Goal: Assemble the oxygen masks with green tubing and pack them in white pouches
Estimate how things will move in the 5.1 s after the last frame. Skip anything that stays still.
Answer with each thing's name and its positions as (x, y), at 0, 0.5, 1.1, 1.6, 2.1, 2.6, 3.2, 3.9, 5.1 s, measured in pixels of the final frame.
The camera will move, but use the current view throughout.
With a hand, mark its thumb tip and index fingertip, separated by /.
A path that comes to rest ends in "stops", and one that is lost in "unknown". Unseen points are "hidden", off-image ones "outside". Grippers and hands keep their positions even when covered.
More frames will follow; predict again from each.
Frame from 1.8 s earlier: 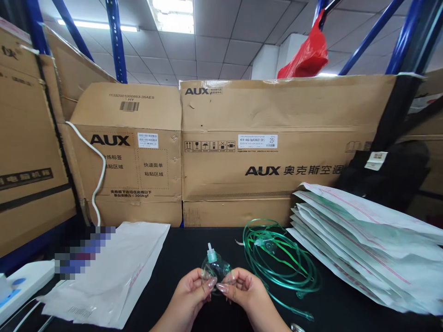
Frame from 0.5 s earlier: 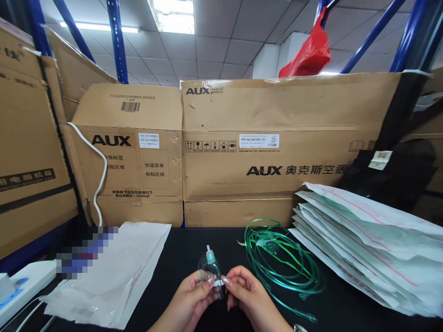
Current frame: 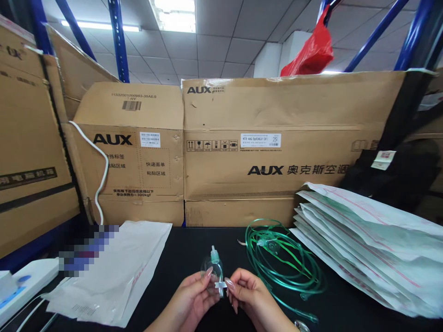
metal nose clip strip: (220, 285) (221, 285) (226, 290) (226, 285) (227, 286) (226, 281) (231, 284) (229, 284) (231, 287)
left hand: (213, 272)/(217, 275) (220, 285)/(221, 277) (225, 292)/(226, 281) (223, 283)/(226, 281) (225, 285)/(226, 285) (224, 280)/(225, 287) (228, 288)/(227, 295) (227, 287)/(226, 295) (232, 291)/(228, 306)
right hand: (227, 281)/(232, 288) (229, 279)/(226, 270) (233, 274)/(229, 282) (233, 272)/(229, 287) (231, 276)/(236, 290) (231, 272)/(238, 291) (235, 272)/(241, 292) (233, 272)/(234, 290) (233, 274)/(233, 289)

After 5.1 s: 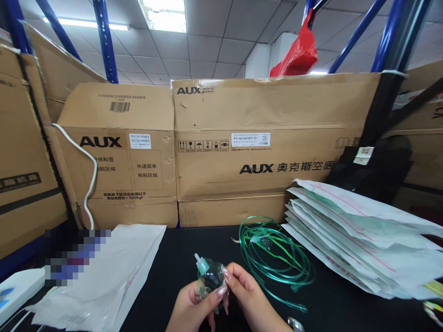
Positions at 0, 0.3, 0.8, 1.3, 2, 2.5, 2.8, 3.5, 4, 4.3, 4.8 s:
clear green oxygen mask: (210, 278) (210, 277) (211, 277) (214, 274) (214, 294) (201, 289) (204, 286) (190, 274) (190, 276) (194, 275) (204, 284)
metal nose clip strip: (224, 284) (224, 284) (223, 283) (220, 286) (227, 285) (215, 279) (218, 278) (213, 300) (215, 294) (217, 280) (214, 280)
left hand: (225, 288)/(221, 303) (223, 285)/(221, 289) (220, 283)/(215, 293) (210, 270)/(222, 287) (198, 266)/(210, 288) (205, 269)/(207, 274) (205, 270)/(208, 268) (189, 263)/(193, 258) (193, 264)/(194, 259) (198, 265)/(199, 257) (215, 293)/(212, 271)
right hand: (225, 271)/(226, 286) (227, 270)/(229, 285) (227, 268)/(227, 283) (226, 271)/(230, 285) (224, 299)/(233, 293) (218, 274)/(221, 272) (217, 281)/(226, 272) (212, 328)/(215, 294) (222, 294)/(221, 297) (221, 283)/(224, 287) (220, 284)/(226, 289)

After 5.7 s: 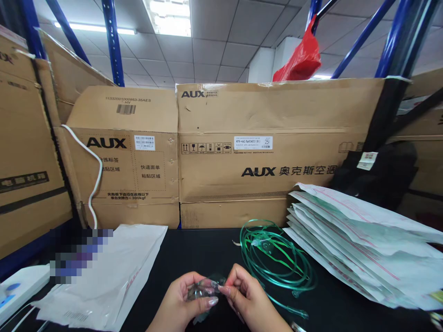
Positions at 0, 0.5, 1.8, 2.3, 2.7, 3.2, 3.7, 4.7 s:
clear green oxygen mask: (205, 295) (205, 299) (213, 304) (210, 304) (215, 306) (214, 305) (213, 304) (212, 308)
left hand: (216, 299)/(210, 289) (216, 294)/(208, 294) (211, 287)/(212, 296) (210, 289)/(195, 297) (212, 288)/(200, 299) (215, 286)/(210, 300) (211, 282)/(202, 296) (216, 288)/(205, 300)
right hand: (221, 283)/(229, 292) (217, 286)/(229, 294) (228, 291)/(226, 299) (228, 281)/(220, 306) (224, 281)/(227, 300) stops

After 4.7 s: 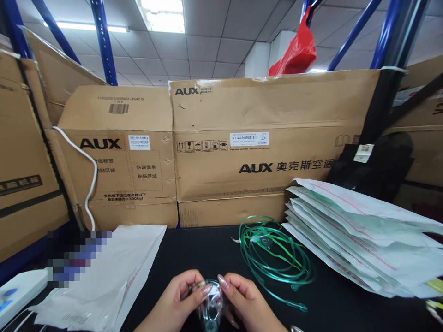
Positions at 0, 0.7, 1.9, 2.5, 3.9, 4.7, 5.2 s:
clear green oxygen mask: (210, 305) (217, 311) (219, 312) (220, 304) (217, 310) (215, 313) (215, 318)
metal nose clip strip: (214, 290) (216, 296) (218, 293) (220, 289) (216, 297) (213, 298) (215, 308)
left hand: (214, 285)/(204, 297) (219, 292)/(210, 306) (219, 300)/(219, 309) (214, 284)/(213, 301) (212, 281)/(215, 310) (211, 282)/(206, 308) (212, 290)/(205, 311)
right hand: (221, 276)/(222, 297) (218, 285)/(225, 299) (224, 287)/(227, 297) (226, 277)/(229, 289) (222, 293)/(230, 297) (218, 294)/(220, 297) (219, 309)/(222, 305)

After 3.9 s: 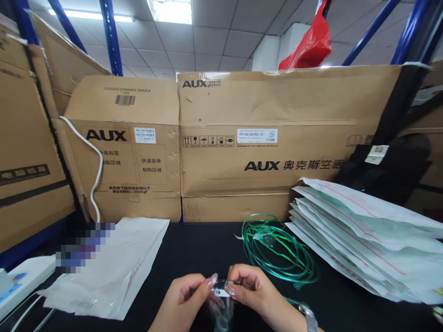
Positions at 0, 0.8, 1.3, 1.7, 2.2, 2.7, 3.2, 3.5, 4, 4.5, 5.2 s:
clear green oxygen mask: (221, 305) (219, 307) (220, 313) (219, 312) (222, 317) (220, 319) (222, 320) (220, 321) (219, 306) (220, 316) (222, 317)
metal nose clip strip: (221, 292) (218, 293) (219, 303) (218, 296) (222, 303) (221, 305) (219, 306) (218, 308) (220, 287) (218, 300) (221, 303)
left hand: (217, 276)/(219, 304) (216, 277)/(210, 302) (217, 285)/(209, 305) (220, 278)/(210, 302) (223, 292)/(215, 323) (222, 286)/(211, 312) (224, 288)/(213, 312) (223, 287)/(211, 309) (215, 274)/(212, 289) (220, 279)/(211, 300) (225, 288)/(212, 307)
right hand: (227, 289)/(234, 293) (224, 290)/(224, 293) (224, 304)/(226, 300) (223, 291)/(223, 295) (218, 325)/(226, 307) (215, 313)/(228, 305) (220, 324)/(228, 306) (218, 328)/(228, 315) (217, 298)/(220, 294) (217, 308)/(228, 302) (222, 307)/(225, 300)

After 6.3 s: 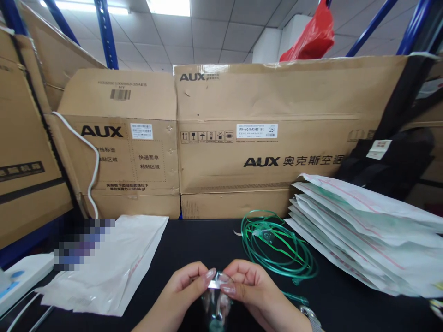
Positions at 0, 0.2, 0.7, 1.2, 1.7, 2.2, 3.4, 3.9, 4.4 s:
clear green oxygen mask: (217, 298) (219, 296) (218, 305) (223, 307) (224, 307) (222, 308) (226, 304) (222, 312) (222, 314)
metal nose clip strip: (215, 284) (219, 282) (219, 291) (216, 297) (217, 296) (217, 297) (221, 290) stops
left hand: (215, 271)/(210, 289) (213, 270)/(211, 290) (218, 280)/(212, 298) (214, 269)/(212, 298) (219, 277)/(206, 300) (220, 275)/(206, 302) (219, 278)/(214, 296) (218, 283)/(212, 303) (221, 283)/(213, 300)
right hand: (226, 287)/(225, 286) (232, 266)/(224, 278) (222, 297)/(226, 286) (223, 297)/(231, 288) (224, 299)/(230, 283) (223, 302)/(231, 285) (228, 295)/(232, 290) (224, 305)/(223, 295) (221, 303)/(221, 291)

